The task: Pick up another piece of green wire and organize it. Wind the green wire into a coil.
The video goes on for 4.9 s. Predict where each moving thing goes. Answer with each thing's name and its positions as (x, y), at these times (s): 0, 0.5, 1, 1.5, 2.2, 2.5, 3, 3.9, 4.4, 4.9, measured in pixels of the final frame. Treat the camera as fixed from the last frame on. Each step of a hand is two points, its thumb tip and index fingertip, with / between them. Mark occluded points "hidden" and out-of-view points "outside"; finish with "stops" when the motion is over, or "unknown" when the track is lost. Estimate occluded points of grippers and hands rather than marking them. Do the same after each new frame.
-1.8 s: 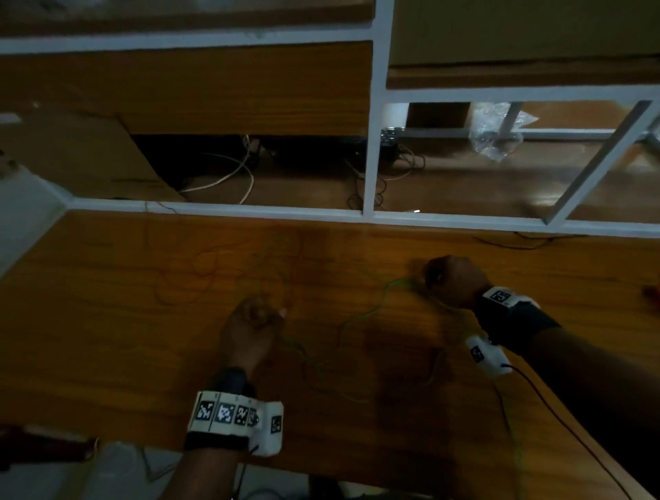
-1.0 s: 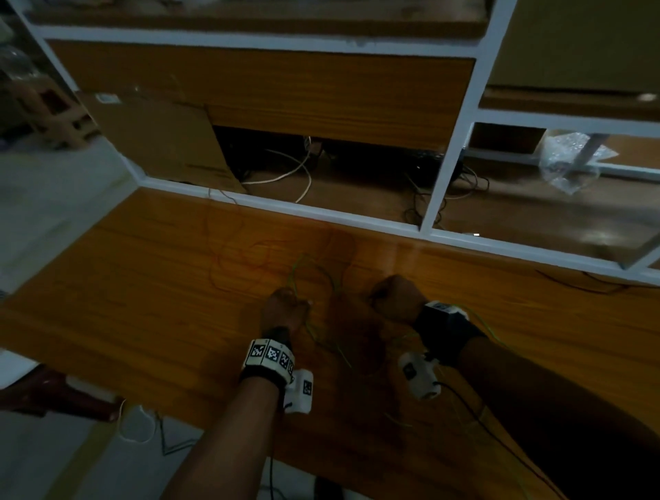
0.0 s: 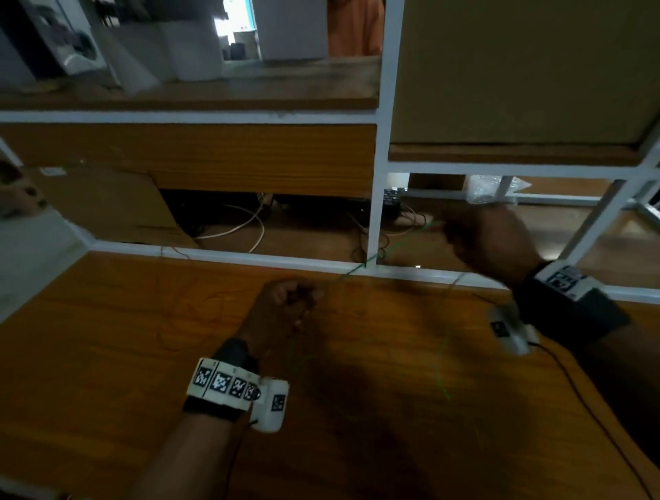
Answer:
thin green wire: (387, 245) (342, 289) (357, 247) (316, 311) (373, 300) (315, 358) (313, 380) (399, 311) (367, 331) (402, 300)
left hand: (319, 295)/(322, 294) (340, 289)/(344, 287) (261, 310)/(264, 315) (277, 306)/(279, 303) (199, 297)/(210, 297) (261, 302)/(272, 301) (277, 289)/(278, 269) (387, 358)/(396, 369) (359, 287)/(381, 286) (356, 309)/(364, 313)
right hand: (451, 226)/(435, 221) (353, 311)/(342, 290) (433, 237)/(430, 229) (349, 298)/(331, 303) (434, 301)/(423, 293) (358, 356)/(359, 286) (322, 343)/(302, 373) (400, 268)/(401, 281) (379, 334)/(377, 352) (424, 289)/(416, 297)

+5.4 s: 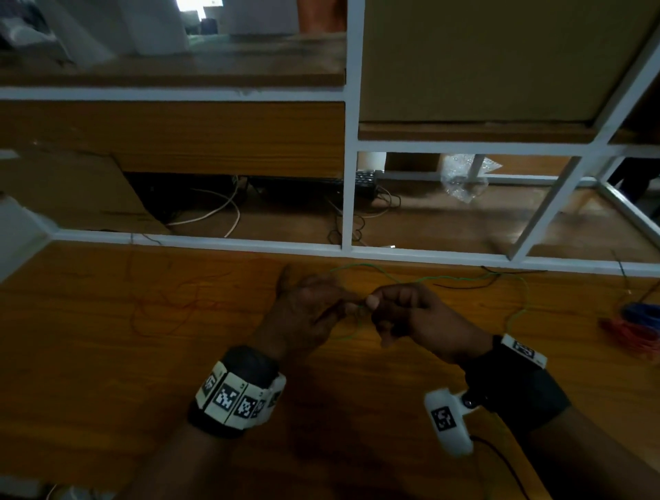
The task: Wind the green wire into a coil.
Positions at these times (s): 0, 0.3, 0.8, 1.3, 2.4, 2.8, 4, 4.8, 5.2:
thin green wire: (366, 299) (380, 299) (386, 331) (389, 305) (409, 330) (442, 266) (427, 285) (392, 311) (406, 326)
left hand: (351, 305)/(364, 298) (330, 281)/(341, 286) (359, 297)/(365, 294) (373, 337)/(379, 336) (378, 286)/(384, 284) (408, 329)/(419, 338) (402, 282)/(403, 289) (357, 278)/(359, 270) (371, 268)/(379, 266)
right hand: (370, 302)/(374, 323) (401, 295)/(375, 340) (377, 320)/(342, 331) (397, 278)/(369, 265) (402, 328)/(385, 335) (459, 248)/(438, 232) (449, 245)/(427, 239) (387, 305)/(373, 328) (411, 301)/(372, 315)

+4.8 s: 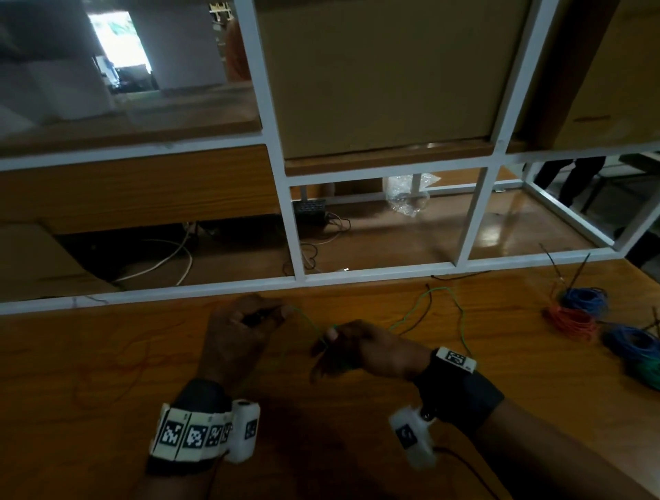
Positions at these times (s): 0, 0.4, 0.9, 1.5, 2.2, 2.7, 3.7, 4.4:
thin green wire: (328, 340) (335, 354) (390, 241) (335, 364) (409, 254) (378, 316) (407, 226) (359, 287)
left hand: (288, 313)/(287, 306) (304, 300)/(310, 298) (325, 351)/(327, 353) (305, 300)/(308, 287) (316, 346)/(331, 353) (313, 306)/(320, 300) (318, 310)/(330, 316) (295, 276)/(304, 280)
right hand: (324, 334)/(316, 360) (326, 332)/(294, 351) (387, 224)/(365, 221) (323, 349)/(312, 382) (393, 263)/(383, 259) (365, 327)/(376, 354) (393, 218)/(377, 222) (346, 287)/(334, 294)

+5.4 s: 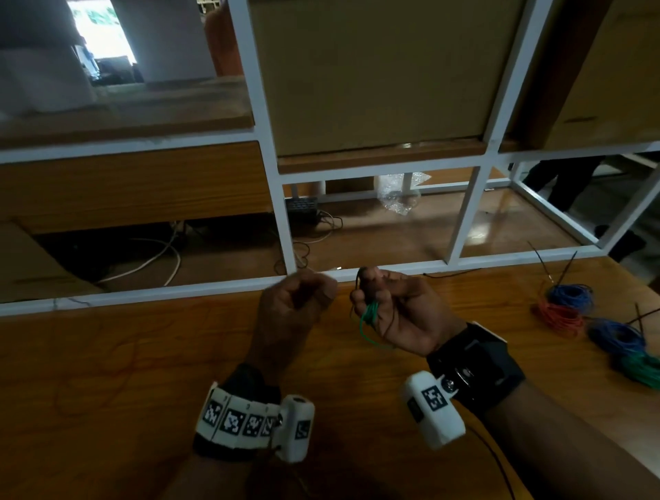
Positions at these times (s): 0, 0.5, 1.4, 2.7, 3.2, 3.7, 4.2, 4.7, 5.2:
thin green wire: (369, 313) (368, 330) (371, 317) (368, 348) (373, 275) (364, 339) (369, 290) (391, 323) (365, 364)
left hand: (331, 284)/(333, 285) (346, 324)/(356, 328) (357, 306)/(362, 315) (338, 269)/(346, 277) (359, 313)/(372, 333) (314, 314)/(314, 312) (328, 314)/(338, 307) (329, 335)/(331, 333) (333, 313)/(339, 312)
right hand: (363, 280)/(358, 277) (352, 314)/(344, 324) (363, 318)/(349, 333) (362, 341)/(338, 355) (381, 249)/(360, 238) (355, 345)/(358, 375) (378, 255)/(360, 257) (376, 328)/(378, 345) (356, 354)/(346, 369)

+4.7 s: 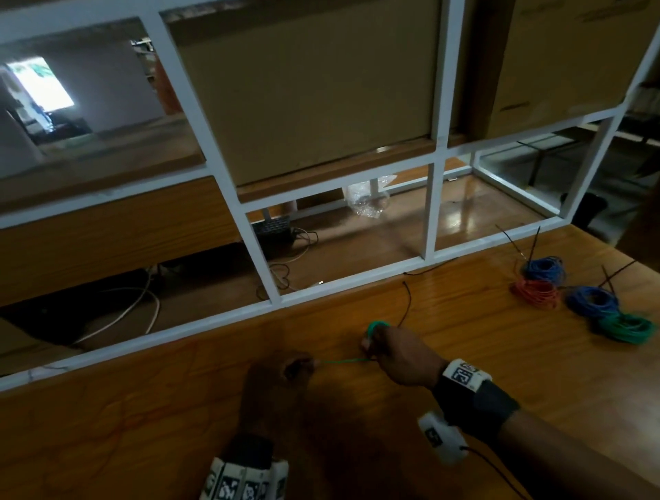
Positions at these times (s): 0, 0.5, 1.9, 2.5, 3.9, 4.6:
thin green wire: (374, 332) (352, 381) (370, 308) (358, 386) (353, 275) (363, 317)
left hand: (314, 357)/(316, 355) (315, 334)/(320, 333) (300, 329)/(318, 324) (313, 287)/(319, 288) (359, 343)/(366, 346) (322, 332)/(325, 340)
right hand: (362, 339)/(367, 356) (340, 373)/(332, 391) (357, 325)/(370, 332) (344, 375)/(339, 401) (353, 250)/(331, 263) (349, 337)/(370, 345)

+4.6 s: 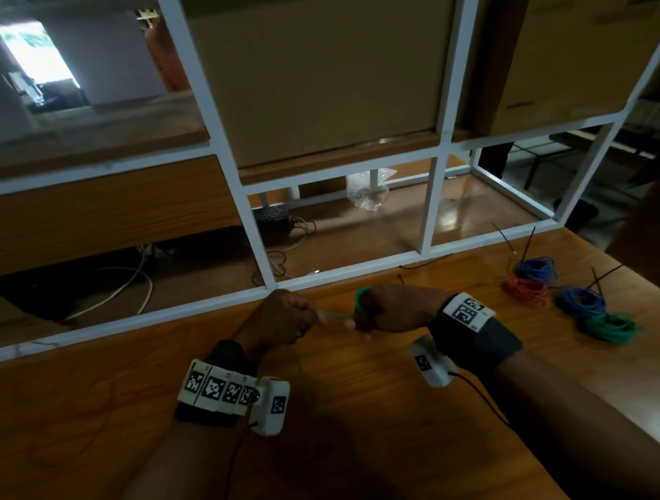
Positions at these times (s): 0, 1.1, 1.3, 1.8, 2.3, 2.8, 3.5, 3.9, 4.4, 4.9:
thin green wire: (360, 303) (411, 321) (416, 252) (417, 296) (386, 357) (440, 237) (355, 352) (412, 251) (368, 370) (408, 245)
left hand: (320, 315)/(322, 324) (395, 255)/(396, 258) (396, 274)/(405, 281) (369, 298)/(366, 298) (368, 274)/(371, 286) (361, 336)/(368, 348) (325, 295)/(329, 295) (363, 349)/(369, 362) (310, 301)/(316, 302) (368, 352)/(376, 366)
right hand: (345, 322)/(366, 331) (407, 297)/(379, 301) (430, 227)/(400, 218) (408, 307)/(408, 314) (377, 338)/(361, 359) (425, 238)/(406, 242) (353, 340)/(334, 356) (383, 253)/(381, 265) (350, 370)/(354, 404) (390, 242)/(377, 260)

